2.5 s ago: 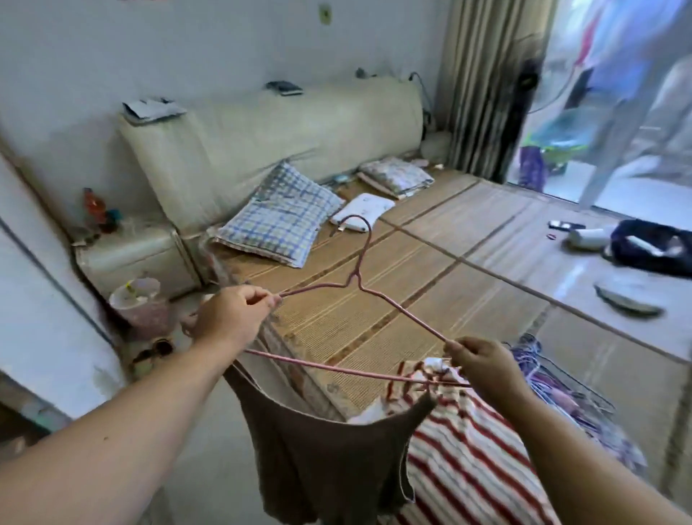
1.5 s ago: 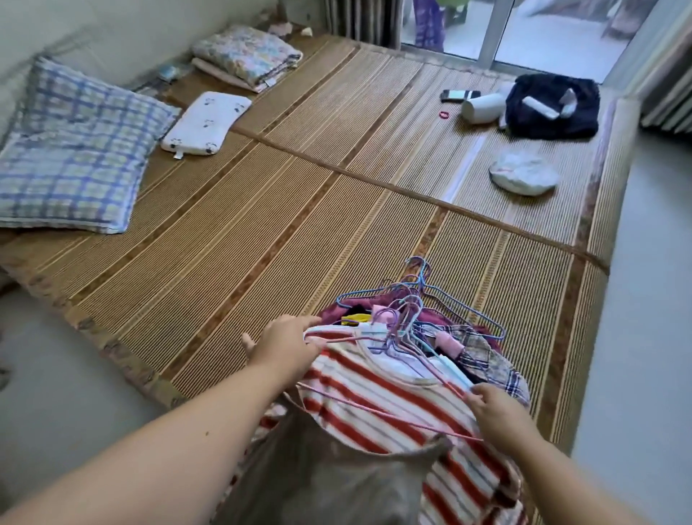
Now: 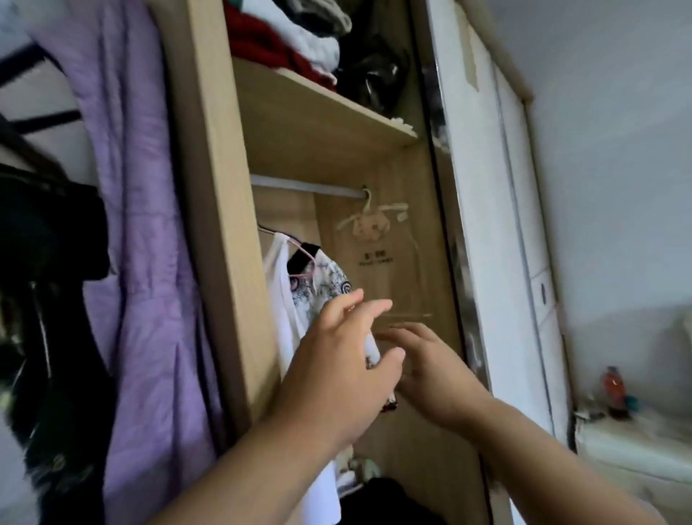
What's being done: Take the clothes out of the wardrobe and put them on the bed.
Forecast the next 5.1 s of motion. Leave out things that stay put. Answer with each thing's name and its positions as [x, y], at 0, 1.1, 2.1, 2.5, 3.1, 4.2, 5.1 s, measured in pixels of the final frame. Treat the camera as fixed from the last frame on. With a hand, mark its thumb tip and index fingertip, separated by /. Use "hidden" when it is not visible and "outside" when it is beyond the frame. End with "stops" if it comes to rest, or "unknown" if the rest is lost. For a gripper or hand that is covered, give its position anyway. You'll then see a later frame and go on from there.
black-and-white floral blouse on purple hanger: [330, 290] [329, 295] [407, 297] [511, 359] outside hidden hidden
left hand: [402, 347]/[399, 293] [255, 195]/[199, 99] [353, 198]/[314, 126] [391, 268]/[379, 264] [498, 408]/[496, 418] unknown
right hand: [379, 367]/[368, 330] [292, 250]/[298, 259] [414, 220]/[413, 222] [542, 269]/[545, 270] outside unknown

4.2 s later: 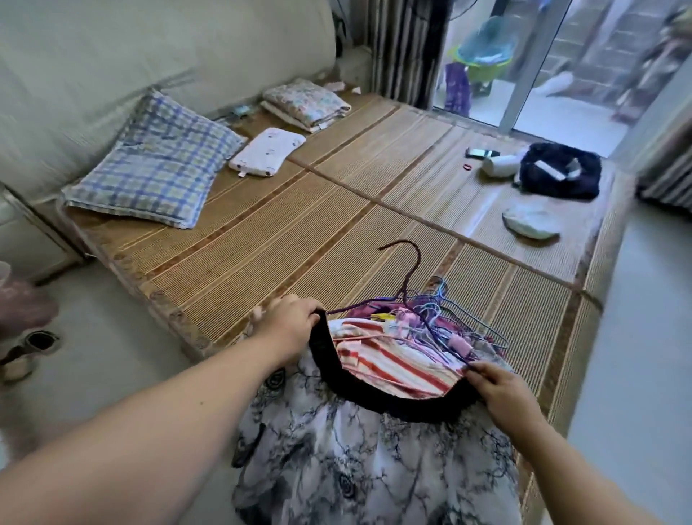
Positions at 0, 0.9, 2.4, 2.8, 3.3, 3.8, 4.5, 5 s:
black-and-white floral blouse on purple hanger: [378, 460] [340, 393] hidden hidden hidden hidden hidden hidden
left hand: [313, 306]/[323, 308] [289, 338]/[283, 311] unknown
right hand: [465, 374]/[457, 371] [340, 341]/[333, 308] unknown

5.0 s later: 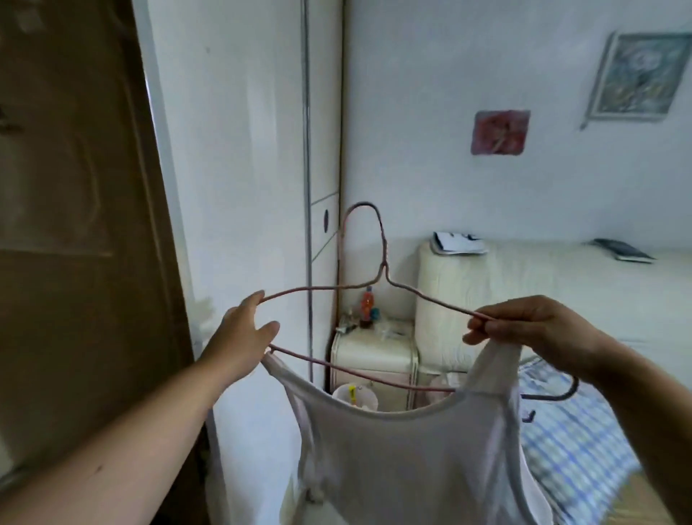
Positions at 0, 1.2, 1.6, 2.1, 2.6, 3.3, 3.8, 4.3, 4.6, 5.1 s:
white tank top on pink hanger: [411, 460] [616, 471] [665, 439] [663, 430] [683, 435] outside outside outside [686, 422] outside
left hand: [275, 318]/[263, 290] [504, 346]/[504, 342] [520, 320]/[521, 323] [571, 318]/[583, 315] [597, 313]/[587, 295] outside/[690, 303] outside outside outside [676, 283]/[690, 289]
right hand: [482, 328]/[467, 328] outside outside outside outside outside outside outside outside outside

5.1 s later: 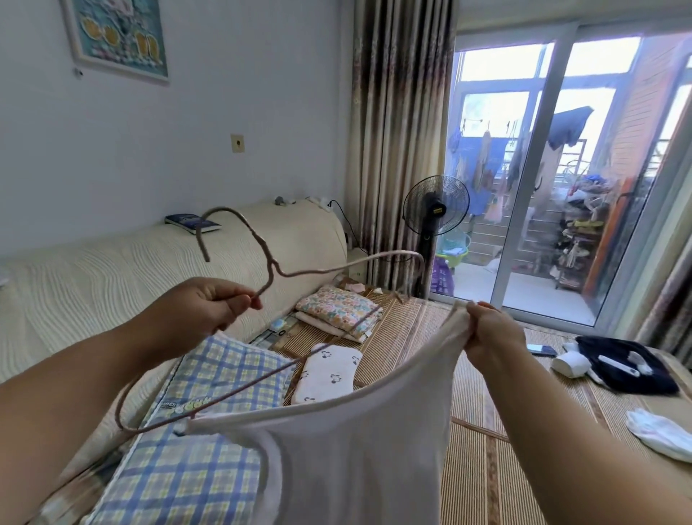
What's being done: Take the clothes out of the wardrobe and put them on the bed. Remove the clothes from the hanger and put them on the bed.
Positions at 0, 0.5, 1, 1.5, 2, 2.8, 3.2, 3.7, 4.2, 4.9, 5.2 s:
white tank top on pink hanger: [351, 455] [339, 466] [274, 515] outside outside [189, 491] stops
left hand: [248, 297]/[264, 303] [252, 298]/[269, 307] [227, 325]/[243, 335] outside outside/[1, 382] [169, 373]/[166, 363] [180, 412]/[188, 392] [202, 508]/[225, 471] outside outside outside
right hand: [462, 305]/[465, 302] [421, 302]/[413, 288] [346, 317]/[336, 291] [224, 390]/[221, 395] [166, 385]/[166, 392] [245, 386]/[248, 389] [221, 420]/[231, 401] outside/[257, 505] outside outside outside

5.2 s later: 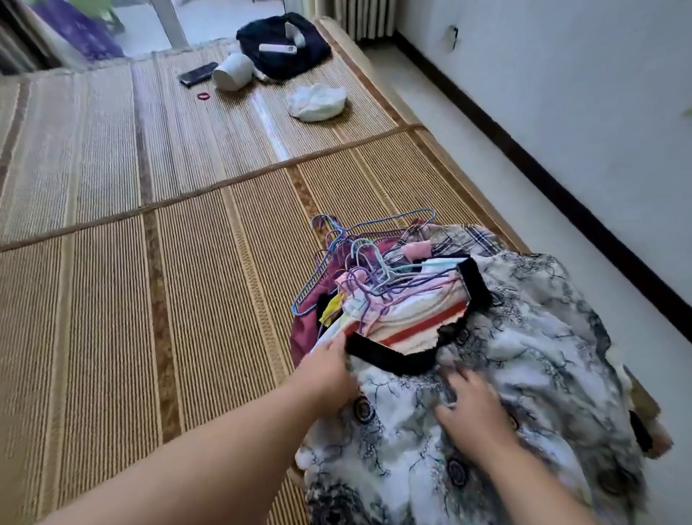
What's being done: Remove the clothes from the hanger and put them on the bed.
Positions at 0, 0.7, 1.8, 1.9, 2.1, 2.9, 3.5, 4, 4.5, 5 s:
black-and-white floral blouse on purple hanger: [470, 417] [462, 424] outside outside outside outside outside [31, 486] stops
left hand: [354, 371]/[347, 329] [343, 393]/[349, 402] outside outside unknown
right hand: [435, 399]/[441, 370] [426, 401]/[429, 358] [339, 438]/[385, 346] outside/[318, 502] outside unknown

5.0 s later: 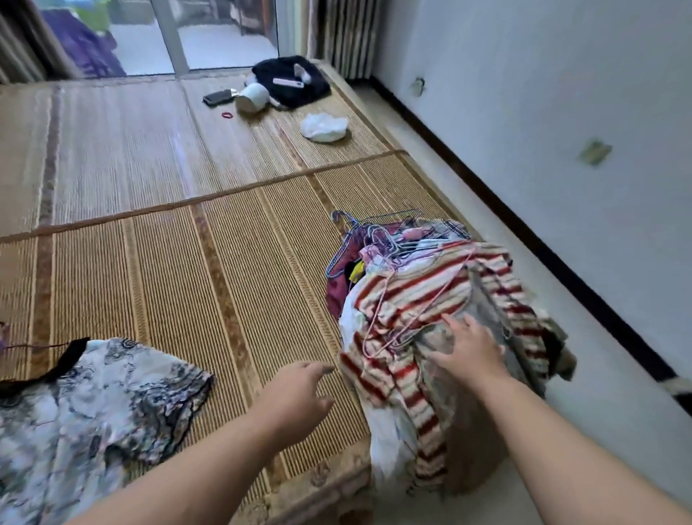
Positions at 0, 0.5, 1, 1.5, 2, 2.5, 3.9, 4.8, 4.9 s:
brown tank top on pink hanger: [476, 411] [463, 355] [461, 349] [436, 400] outside hidden outside stops
left hand: [339, 395]/[338, 358] [381, 319]/[373, 308] [364, 297]/[374, 297] [277, 355]/[294, 348] unknown
right hand: [426, 351]/[443, 314] [445, 264]/[456, 239] [447, 258]/[454, 241] [425, 223]/[440, 234] outside unknown

